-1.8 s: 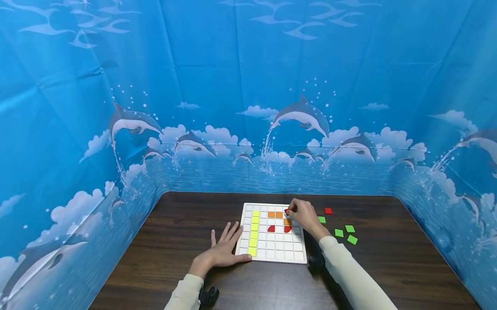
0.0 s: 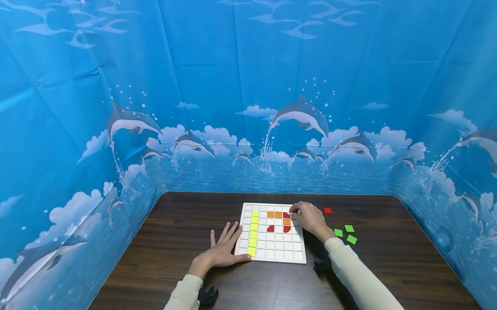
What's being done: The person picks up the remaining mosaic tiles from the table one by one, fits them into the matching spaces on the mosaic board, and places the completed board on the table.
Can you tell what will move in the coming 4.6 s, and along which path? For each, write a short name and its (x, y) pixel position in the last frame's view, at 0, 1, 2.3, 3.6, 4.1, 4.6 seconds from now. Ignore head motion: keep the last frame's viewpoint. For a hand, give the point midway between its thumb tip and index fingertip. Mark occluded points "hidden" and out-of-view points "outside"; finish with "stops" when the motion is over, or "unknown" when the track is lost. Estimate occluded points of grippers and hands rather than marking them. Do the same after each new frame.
red square tile: (328, 210) (326, 211) (327, 213) (309, 214) (296, 216) (284, 221)
right hand: (286, 214) (321, 209) (323, 216) (306, 218) (291, 221) (281, 225)

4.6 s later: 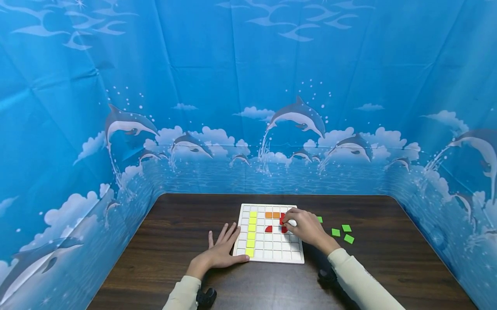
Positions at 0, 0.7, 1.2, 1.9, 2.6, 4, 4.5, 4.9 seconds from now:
red square tile: (282, 221) (276, 229) stops
right hand: (278, 225) (271, 232) (272, 233) (272, 232) (290, 224) (314, 222) stops

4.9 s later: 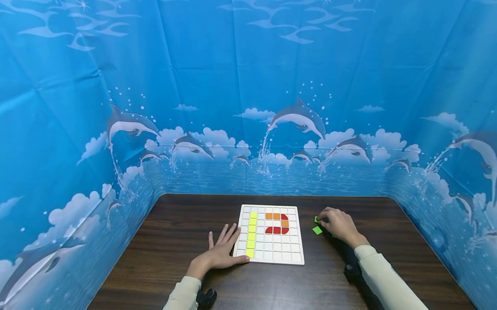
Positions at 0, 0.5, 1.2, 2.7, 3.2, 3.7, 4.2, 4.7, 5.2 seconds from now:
green square tile: (317, 219) (313, 219) (305, 220) (273, 230) (269, 235) stops
right hand: (313, 222) (311, 222) (301, 223) (268, 232) (264, 238) (263, 240) (263, 241) (264, 240) (271, 235)

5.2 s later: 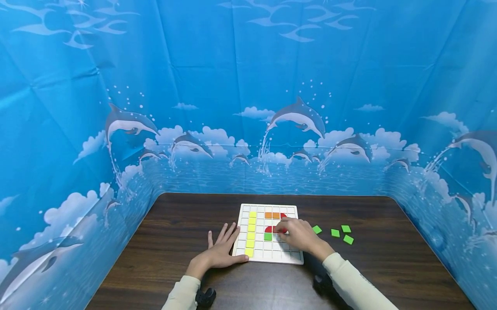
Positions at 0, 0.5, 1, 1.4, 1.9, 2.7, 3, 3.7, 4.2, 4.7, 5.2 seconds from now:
green square tile: (317, 229) (317, 229) (317, 229) (317, 229) (316, 230) (315, 230) (314, 230) (312, 229) (307, 230) (302, 231) (296, 231)
right hand: (270, 235) (285, 231) (300, 227) (308, 227) (312, 232) (311, 233) (311, 233) (308, 233) (304, 233) (299, 233) (292, 235)

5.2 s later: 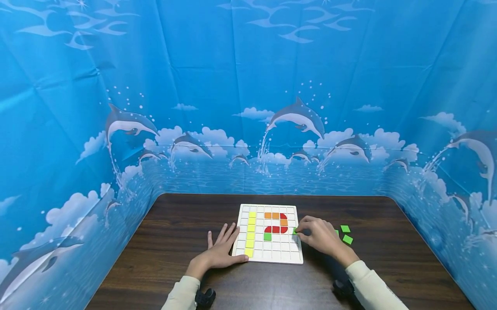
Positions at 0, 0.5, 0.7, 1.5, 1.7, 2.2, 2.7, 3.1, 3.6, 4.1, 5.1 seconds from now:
green square tile: (295, 231) (288, 232) (285, 232) (273, 237) (270, 239) (267, 243) stops
right hand: (292, 235) (283, 236) (281, 237) (268, 240) (265, 242) (262, 248) (262, 250) (263, 249) (263, 248) (268, 243) (290, 237)

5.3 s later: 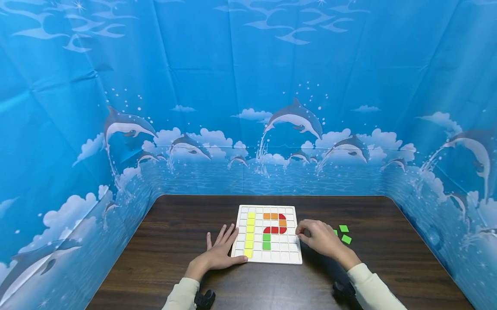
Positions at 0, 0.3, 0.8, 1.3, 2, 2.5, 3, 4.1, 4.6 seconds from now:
green square tile: (335, 232) (335, 232) (335, 232) (335, 232) (332, 233) (331, 233) (330, 234) (320, 232) (312, 232)
right hand: (293, 236) (299, 236) (310, 235) (319, 232) (327, 232) (326, 236) (326, 236) (315, 234) (306, 235)

